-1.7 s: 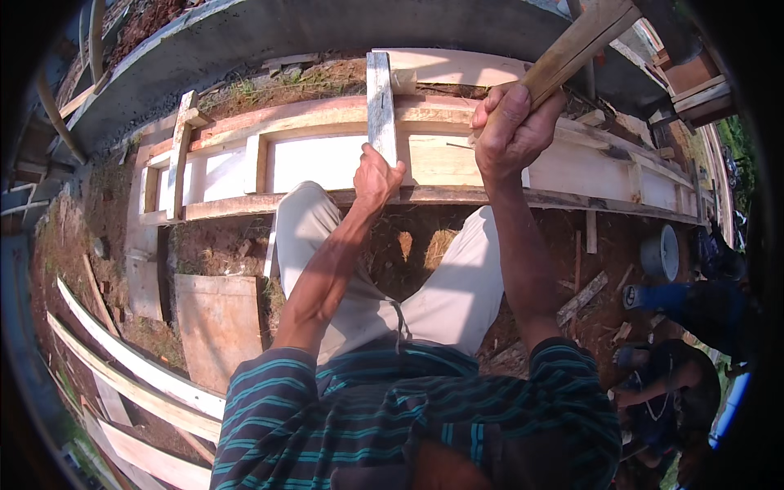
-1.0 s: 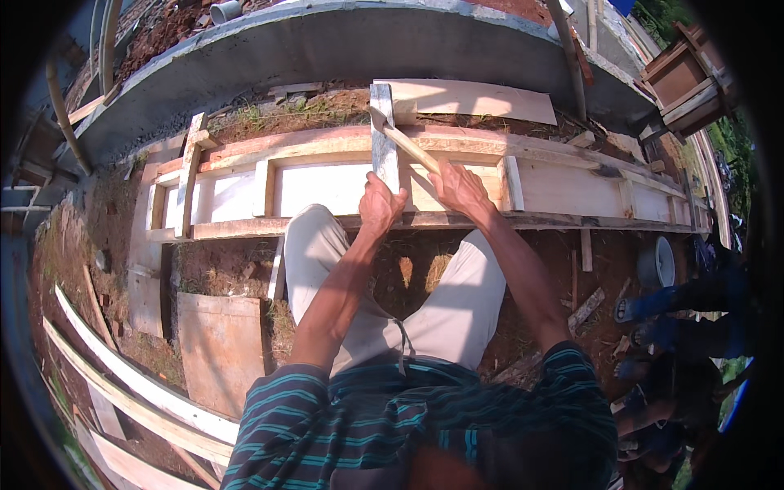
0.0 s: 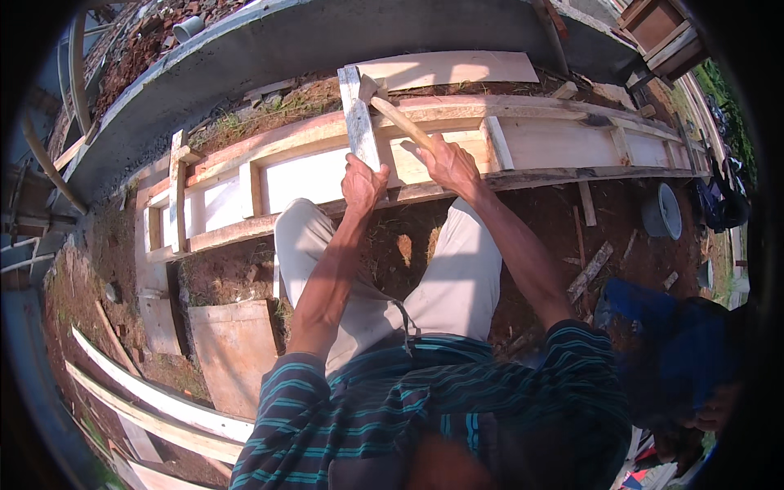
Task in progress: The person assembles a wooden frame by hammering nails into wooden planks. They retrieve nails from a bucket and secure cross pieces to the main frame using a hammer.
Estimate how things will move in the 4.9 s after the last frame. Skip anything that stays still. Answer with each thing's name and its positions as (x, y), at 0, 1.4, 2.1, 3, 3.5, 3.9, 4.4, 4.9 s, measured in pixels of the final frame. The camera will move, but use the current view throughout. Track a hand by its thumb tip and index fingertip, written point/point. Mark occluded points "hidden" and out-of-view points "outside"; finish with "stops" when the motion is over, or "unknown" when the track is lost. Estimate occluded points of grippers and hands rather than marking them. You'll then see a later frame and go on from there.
wooden-handled hatchet hammer: (399, 120) (453, 172) (415, 181) (396, 194) (398, 198) (572, 112) (447, 158) (503, 129)
left hand: (385, 176)/(354, 165) (368, 185)/(371, 185) (369, 195)/(372, 188) (367, 196)/(369, 181) (368, 133)/(361, 142) (369, 132)/(363, 146) (358, 173)/(387, 190) (353, 139)/(351, 154)
right hand: (423, 151)/(438, 153) (442, 221)/(449, 226) (428, 243)/(438, 236) (429, 249)/(434, 213) (431, 249)/(440, 215) (521, 174)/(528, 130) (453, 212)/(452, 186) (470, 235)/(499, 183)

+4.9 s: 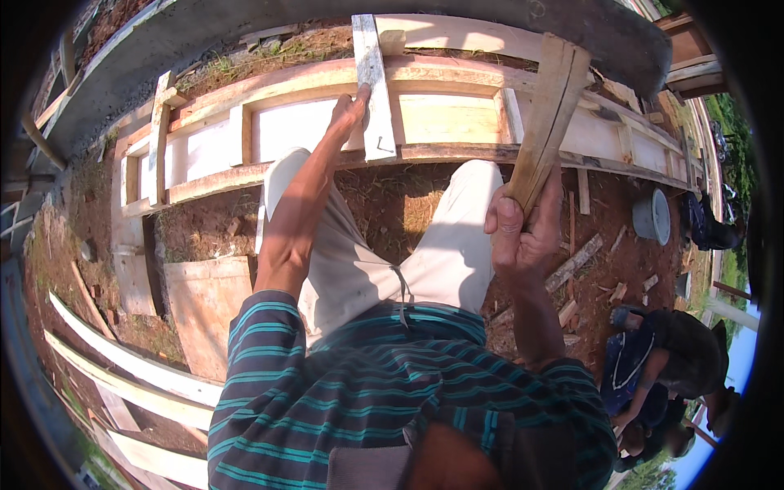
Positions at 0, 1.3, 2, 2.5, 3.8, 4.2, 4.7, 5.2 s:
wooden-handled hatchet hammer: (554, 98) (412, 164) (441, 135) (422, 149) (481, 235) (493, 322) (517, 410) (529, 475)
left hand: (362, 83)/(356, 99) (377, 84)/(373, 97) (364, 85)/(361, 100) (373, 90)/(368, 103) (375, 117)/(345, 118) (361, 182)/(351, 151) (368, 399)/(365, 382) (418, 365)/(410, 347)
right hand: (503, 199)/(539, 151) (445, 208)/(463, 176) (465, 206)/(479, 163) (448, 212)/(460, 174) (467, 294)/(479, 281) (461, 393)/(467, 378) outside/(423, 486) outside

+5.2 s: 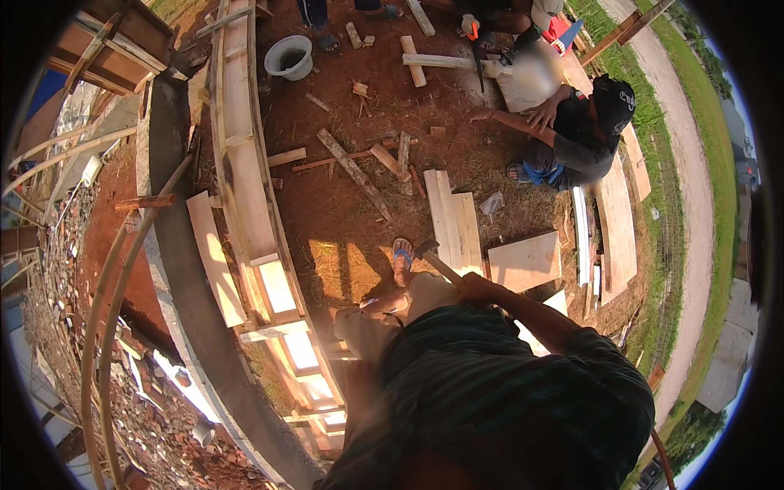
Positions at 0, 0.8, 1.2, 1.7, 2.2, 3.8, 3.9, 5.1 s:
wooden-handled hatchet hammer: (442, 267) (427, 193) (378, 181) hidden hidden hidden hidden hidden
left hand: (372, 327)/(366, 328) (336, 256)/(330, 263) (339, 241)/(331, 248) (319, 234)/(317, 236) (311, 251)/(307, 250) (317, 192)/(328, 196) (318, 196)/(329, 199) (308, 242)/(311, 246)
right hand: (457, 307)/(463, 296) (434, 227)/(444, 225) (408, 210)/(416, 200) (390, 203)/(400, 198) (401, 204)/(405, 197) (339, 221)/(334, 211) (344, 221)/(342, 210) (398, 173)/(407, 172)

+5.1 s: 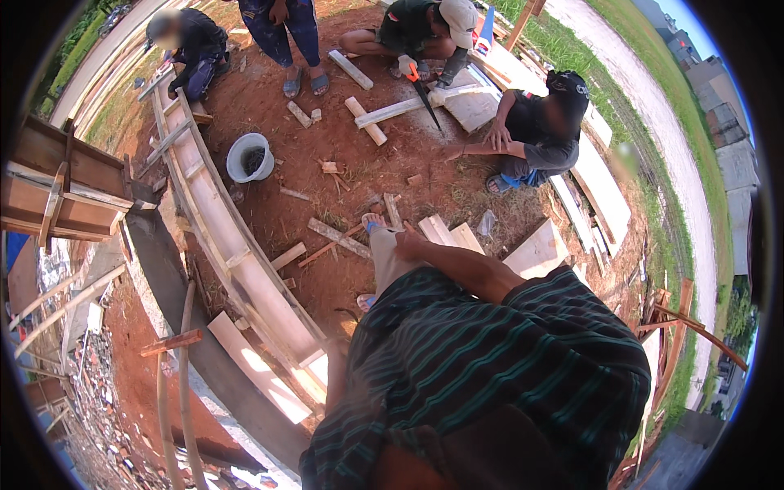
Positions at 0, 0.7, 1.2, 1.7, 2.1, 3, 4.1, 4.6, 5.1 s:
left hand: (344, 336)/(347, 338) (340, 334)/(338, 332) (336, 340)/(340, 340) (335, 330)/(339, 329) (335, 327)/(339, 328) (345, 337)/(347, 338) (346, 341)/(345, 344) (354, 340)/(350, 340) (365, 326)/(358, 323)
right hand: (397, 247)/(402, 241) (391, 253)/(395, 246) (382, 255)/(386, 248) (389, 255)/(391, 248) (388, 257)/(391, 253) (392, 261)/(401, 252) (388, 282)/(400, 269) (394, 275)/(406, 271) (386, 261)/(399, 259)

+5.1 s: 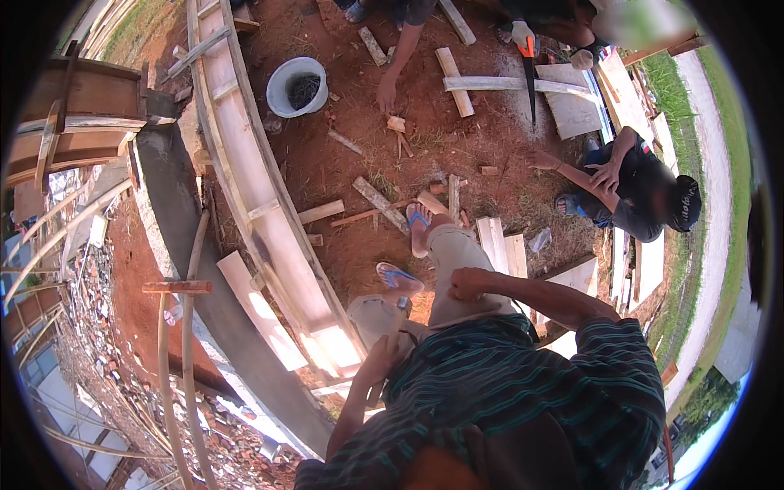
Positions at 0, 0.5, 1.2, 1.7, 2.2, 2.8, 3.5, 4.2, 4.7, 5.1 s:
wooden-handled hatchet hammer: hidden (282, 215) (275, 197) stops
left hand: (402, 351)/(395, 342) (297, 219)/(291, 216) (288, 200)/(280, 202) stops
right hand: (449, 294)/(461, 291) (378, 196)/(381, 189) (371, 192)/(371, 183) (350, 198)/(349, 190) (350, 196)/(349, 188) (352, 193)/(353, 185) (352, 192)/(350, 185) (352, 193)/(349, 186) (354, 193)/(352, 185) (355, 192)/(355, 184)

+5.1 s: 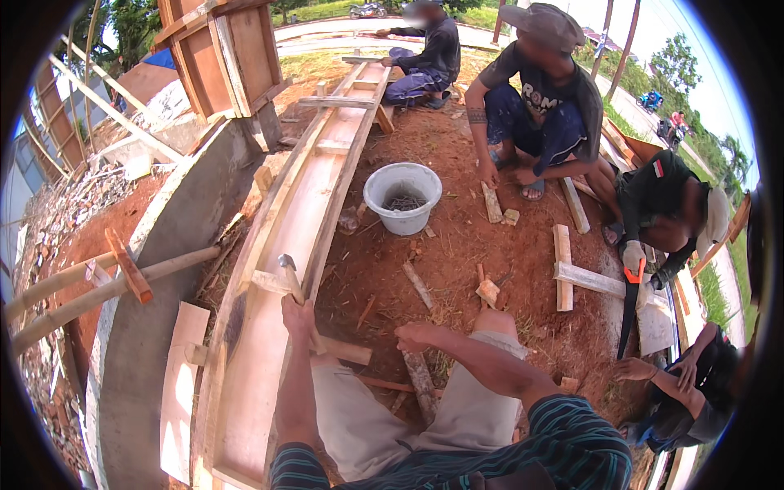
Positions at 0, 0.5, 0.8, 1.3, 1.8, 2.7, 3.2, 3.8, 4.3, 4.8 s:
gray plastic bucket of nails: (403, 197) (403, 197) (403, 197) (403, 197) (403, 197) (403, 197) (402, 198) (450, 278) (455, 281) (458, 282)
right hand: (400, 348)/(403, 339) (395, 346)/(397, 340) (396, 345)/(400, 340) (410, 339)/(411, 333) (407, 338)/(408, 334) (405, 294)/(410, 286) (422, 201)/(425, 204) (491, 288)/(490, 286) (500, 280)/(503, 277) (451, 269)/(446, 257)

